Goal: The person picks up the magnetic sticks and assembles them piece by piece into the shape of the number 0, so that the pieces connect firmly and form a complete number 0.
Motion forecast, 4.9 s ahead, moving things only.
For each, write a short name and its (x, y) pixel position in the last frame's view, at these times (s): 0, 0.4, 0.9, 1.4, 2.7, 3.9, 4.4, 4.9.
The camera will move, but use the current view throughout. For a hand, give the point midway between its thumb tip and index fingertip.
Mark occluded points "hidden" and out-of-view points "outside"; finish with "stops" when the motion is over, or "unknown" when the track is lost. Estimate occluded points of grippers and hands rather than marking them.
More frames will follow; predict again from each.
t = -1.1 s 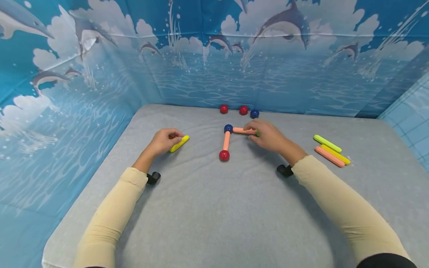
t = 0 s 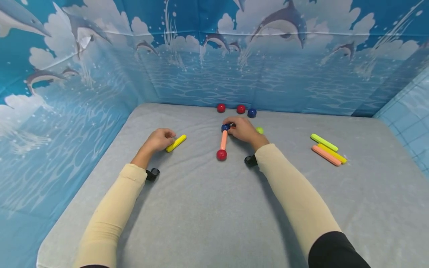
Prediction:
yellow magnetic stick: (176, 143) (177, 144) (177, 145) (176, 147) (194, 158) (217, 170) stops
left hand: (181, 138) (184, 141) (186, 141) (186, 143) (206, 152) (225, 162) stops

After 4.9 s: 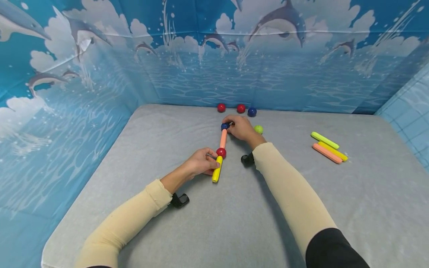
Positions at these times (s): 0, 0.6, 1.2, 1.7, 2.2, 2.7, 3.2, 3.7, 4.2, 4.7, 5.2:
blue magnetic ball: (252, 112) (252, 112) (252, 112) (252, 112) (252, 112) (252, 112) (252, 112) (255, 112) (258, 114) (263, 114) (268, 121)
left hand: (226, 162) (224, 161) (215, 151) (220, 149) (231, 150) stops
right hand: (232, 126) (234, 124) (269, 131) (270, 129) (267, 118) (264, 114) (261, 112) (262, 111) (264, 116) (267, 113) (271, 123)

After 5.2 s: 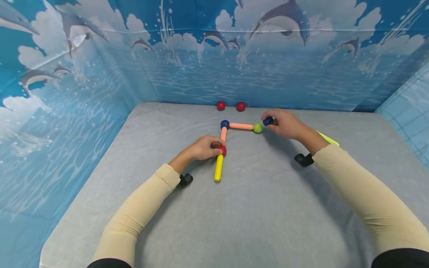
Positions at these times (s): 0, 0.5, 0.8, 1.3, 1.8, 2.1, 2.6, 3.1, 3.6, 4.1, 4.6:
blue magnetic ball: (268, 121) (261, 143) (251, 159) (238, 174) (230, 179) (226, 181) (222, 182) stops
right hand: (271, 123) (265, 147) (256, 162) (243, 176) (236, 180) (233, 182) (229, 184) (227, 184) (231, 180) (266, 163) (314, 150)

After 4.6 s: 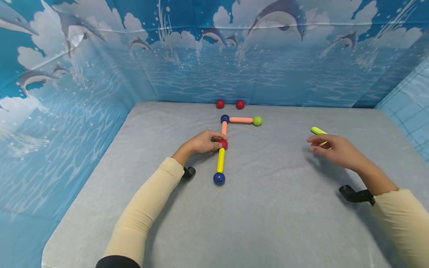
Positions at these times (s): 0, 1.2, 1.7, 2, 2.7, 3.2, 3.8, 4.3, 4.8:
salmon-orange magnetic stick: hidden (324, 149) (324, 150) (323, 150) (312, 153) (292, 162) (269, 169) (259, 173) (246, 179)
left hand: (231, 143) (226, 178) stops
right hand: (314, 145) (336, 151) (333, 152) (330, 153) (319, 154) (301, 163) (277, 170) (267, 174) (253, 179)

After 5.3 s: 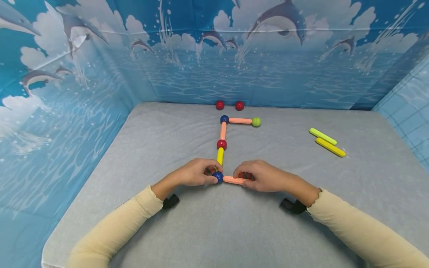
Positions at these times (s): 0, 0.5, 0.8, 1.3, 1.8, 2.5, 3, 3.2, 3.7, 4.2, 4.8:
red magnetic ball: (239, 106) (239, 106) (239, 106) (239, 106) (239, 106) (239, 106) (239, 106) (239, 107) (239, 108) (246, 113) (247, 114)
right hand: (243, 182) (244, 183) (245, 182) (245, 181) (251, 145) (255, 107) (249, 110) (249, 111) (247, 110) (252, 111) (253, 111)

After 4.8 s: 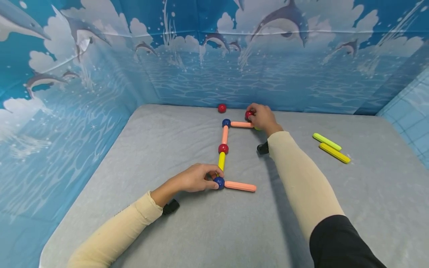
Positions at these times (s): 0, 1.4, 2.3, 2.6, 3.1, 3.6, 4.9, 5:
red magnetic ball: (249, 115) (282, 158) (276, 181) (270, 186) (265, 188) stops
right hand: (255, 114) (286, 160) (281, 182) (275, 188) (269, 189) (267, 190) (268, 188) (272, 184)

